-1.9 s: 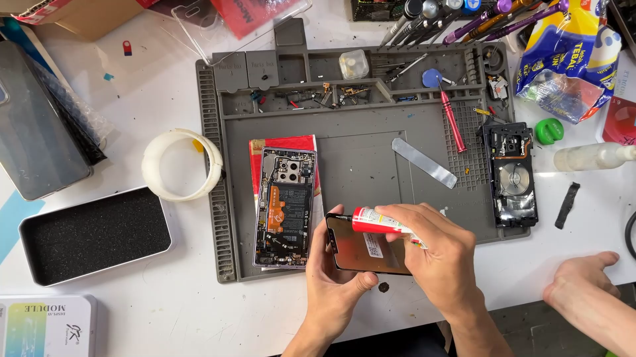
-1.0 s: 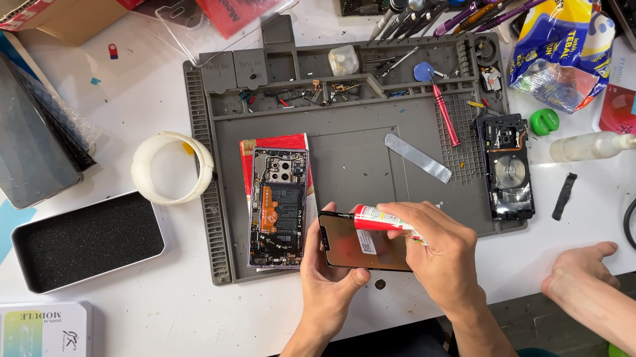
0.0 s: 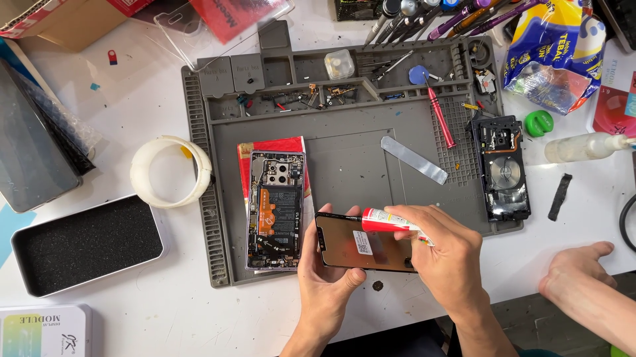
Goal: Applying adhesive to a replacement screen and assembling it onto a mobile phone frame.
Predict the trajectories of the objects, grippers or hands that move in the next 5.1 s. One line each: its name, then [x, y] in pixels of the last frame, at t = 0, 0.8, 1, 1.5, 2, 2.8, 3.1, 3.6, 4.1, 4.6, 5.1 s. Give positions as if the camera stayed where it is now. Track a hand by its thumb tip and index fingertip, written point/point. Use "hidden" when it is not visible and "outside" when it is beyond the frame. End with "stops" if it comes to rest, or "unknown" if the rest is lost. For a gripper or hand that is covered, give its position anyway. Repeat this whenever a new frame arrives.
replacement phone screen with tan backing: [364, 243] [368, 243] [369, 244] [373, 246] [375, 244] stops
red and white adhesive tube: [392, 223] [401, 224] [404, 225] [411, 228] [414, 229] [424, 232] [428, 233] [433, 234] [438, 234] [443, 235] [448, 235]
right hand: [430, 228]/[391, 213] [441, 232]/[402, 216] [444, 233]/[406, 217] [448, 239]/[412, 220] [449, 239]/[417, 221] [460, 248]/[429, 225] [463, 252]/[432, 225] [466, 253]/[437, 226] [470, 247]/[443, 227] [477, 254]/[448, 228] [480, 256]/[453, 228]

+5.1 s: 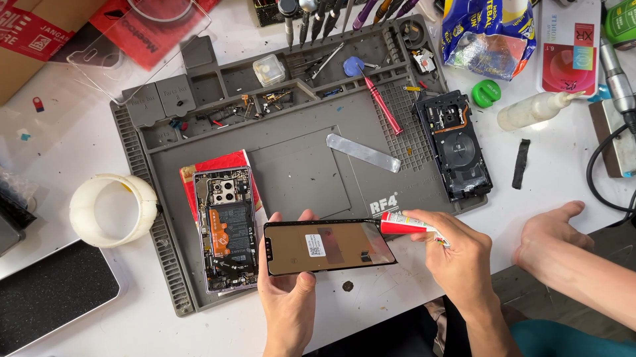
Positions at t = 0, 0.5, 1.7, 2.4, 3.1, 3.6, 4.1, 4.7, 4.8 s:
replacement phone screen with tan backing: [326, 246] [325, 246] [309, 266] [312, 268] [309, 271] stops
red and white adhesive tube: [408, 225] [412, 225] [444, 236] [315, 282] [310, 282] [313, 284] [316, 287] [323, 292] [323, 292]
left hand: [305, 272]/[278, 217] [305, 274]/[278, 217] [253, 252]/[275, 213] [262, 260]/[298, 222] [258, 266]/[298, 225] [256, 267]/[297, 225] [256, 265]/[293, 224] stops
right hand: [444, 240]/[410, 217] [448, 242]/[414, 217] [439, 257]/[440, 215] [321, 291]/[325, 266] [323, 288]/[319, 265] [330, 291]/[322, 268] [331, 296]/[324, 271] [337, 299]/[330, 276] [339, 299]/[331, 277]

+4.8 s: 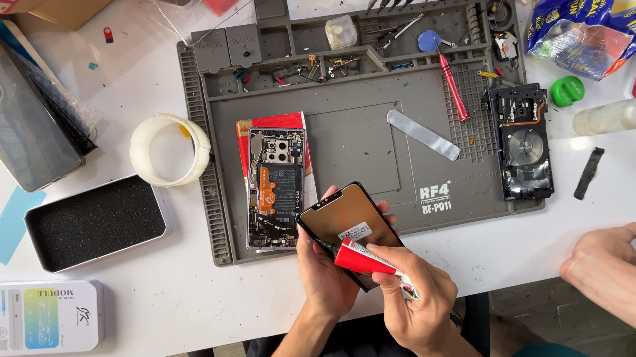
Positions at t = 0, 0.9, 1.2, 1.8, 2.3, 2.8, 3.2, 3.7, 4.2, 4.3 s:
replacement phone screen with tan backing: [353, 236] [351, 232] [349, 231] [346, 230] [346, 231] [345, 229] [341, 229] stops
red and white adhesive tube: [370, 262] [378, 268] [378, 269] [382, 272] [383, 276] [382, 277] [381, 281] [384, 284] stops
left hand: [300, 224]/[341, 189] [297, 222]/[332, 187] [293, 219]/[328, 186] [291, 220]/[324, 186] [288, 224]/[321, 188] [284, 222]/[317, 187] [282, 225]/[315, 185] [280, 227]/[312, 186] stops
right hand: [386, 271]/[378, 249] [392, 275]/[384, 254] [393, 276]/[384, 256] [397, 280]/[386, 259] [397, 283]/[388, 262] [396, 283]/[387, 263] [398, 285]/[385, 268] [401, 287]/[388, 272] [401, 292]/[392, 272] [402, 295]/[392, 274]

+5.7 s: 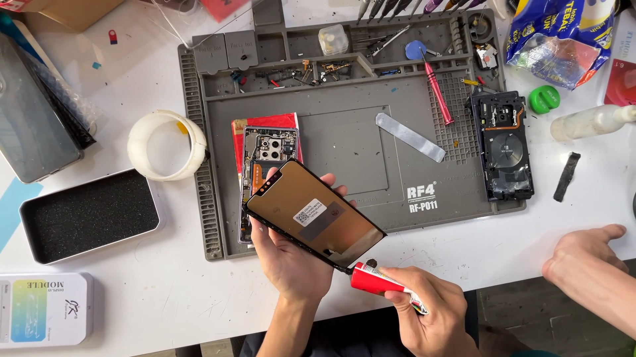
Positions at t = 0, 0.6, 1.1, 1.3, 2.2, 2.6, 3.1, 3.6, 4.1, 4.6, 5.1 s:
replacement phone screen with tan backing: [315, 215] [310, 213] [308, 213] [301, 210] [312, 213] [314, 219] [309, 219] [317, 220] [298, 211] [293, 207] [265, 207]
red and white adhesive tube: [384, 284] [386, 284] [389, 286] [394, 290] [491, 191] [501, 184] [506, 179] [504, 189] [494, 184] [542, 173] [630, 201]
left hand: [253, 213]/[281, 171] [250, 213]/[289, 170] [247, 215]/[293, 172] [243, 214]/[278, 169] [259, 207]/[300, 165] [245, 212]/[317, 169] [233, 207]/[267, 157] [241, 202]/[266, 157] [221, 224]/[223, 172] [219, 218]/[218, 172] [193, 226]/[213, 170]
right hand: [397, 288]/[387, 270] [401, 286]/[388, 271] [401, 290]/[389, 274] [404, 295]/[396, 276] [509, 195]/[490, 189] [537, 202]/[501, 173] [536, 205]/[503, 175] [534, 212]/[505, 184] [514, 207]/[495, 180] [563, 202]/[545, 158] [627, 211]/[631, 199]

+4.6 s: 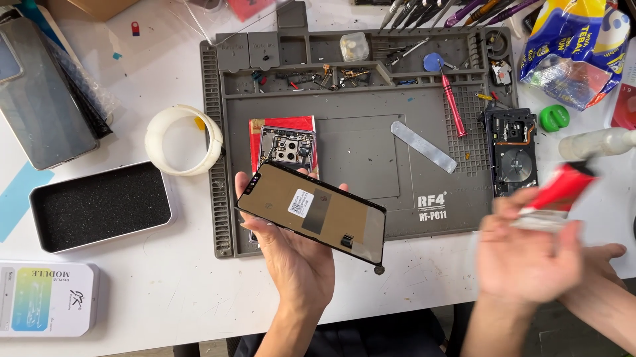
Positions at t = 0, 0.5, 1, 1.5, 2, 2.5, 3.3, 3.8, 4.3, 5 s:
replacement phone screen with tan backing: [314, 212] [281, 212] [278, 233] [385, 241] [396, 232] [404, 229] [407, 202] [416, 186] stops
red and white adhesive tube: [556, 193] [634, 224] [609, 206] stops
open phone frame with exposed internals: [284, 178] [284, 178] [284, 178] [284, 178] [284, 178] [284, 186] [293, 188] [298, 189] [295, 184] [284, 218]
red and white flat packet: [284, 175] [284, 175] [284, 175] [284, 175] [284, 175] [284, 175] [305, 176] [303, 176] [302, 176] [320, 171]
left hand: [244, 220]/[239, 174] [218, 227]/[232, 171] [195, 231]/[257, 167] [341, 194]/[359, 224] [350, 217]/[350, 187] [306, 182]/[237, 154] [311, 187]/[242, 155] [275, 179]/[246, 158] [323, 184]/[254, 151] [247, 220]/[310, 180]
right hand: [573, 222]/[557, 179] [629, 233]/[633, 222] [553, 241]/[550, 219] [434, 218]/[390, 207] [435, 219]/[389, 195] [437, 222]/[398, 195] [456, 194]/[444, 164] [454, 168]/[465, 138] [435, 187]/[462, 154] [451, 186]/[477, 152]

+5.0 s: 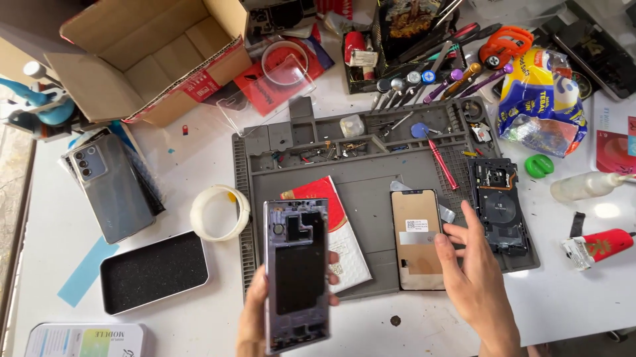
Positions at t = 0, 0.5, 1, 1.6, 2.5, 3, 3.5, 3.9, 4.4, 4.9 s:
replacement phone screen with tan backing: [418, 239] [418, 239] [422, 251] [444, 256] [409, 245] [435, 184] [425, 183] [402, 194] [423, 191] [418, 197]
open phone frame with exposed internals: [297, 275] [325, 262] [332, 248] [333, 253] [323, 249] [330, 213] [324, 203] [316, 207] [318, 210] [327, 206]
left hand: [267, 278]/[319, 241] [295, 261]/[342, 231] [268, 238]/[338, 214] [271, 239]/[346, 220] [299, 248]/[337, 217] [295, 201]/[348, 181] [299, 189]/[338, 173] [296, 197]/[334, 177] [296, 203]/[339, 183] [299, 203]/[342, 183]
right hand: [442, 238]/[465, 205] [445, 239]/[473, 204] [446, 238]/[435, 223] [476, 241]/[443, 212] [407, 237]/[428, 186] [464, 144]/[399, 147] [453, 162]/[413, 143] [427, 178]/[398, 154] [459, 170]/[397, 160] [457, 178]/[392, 167]

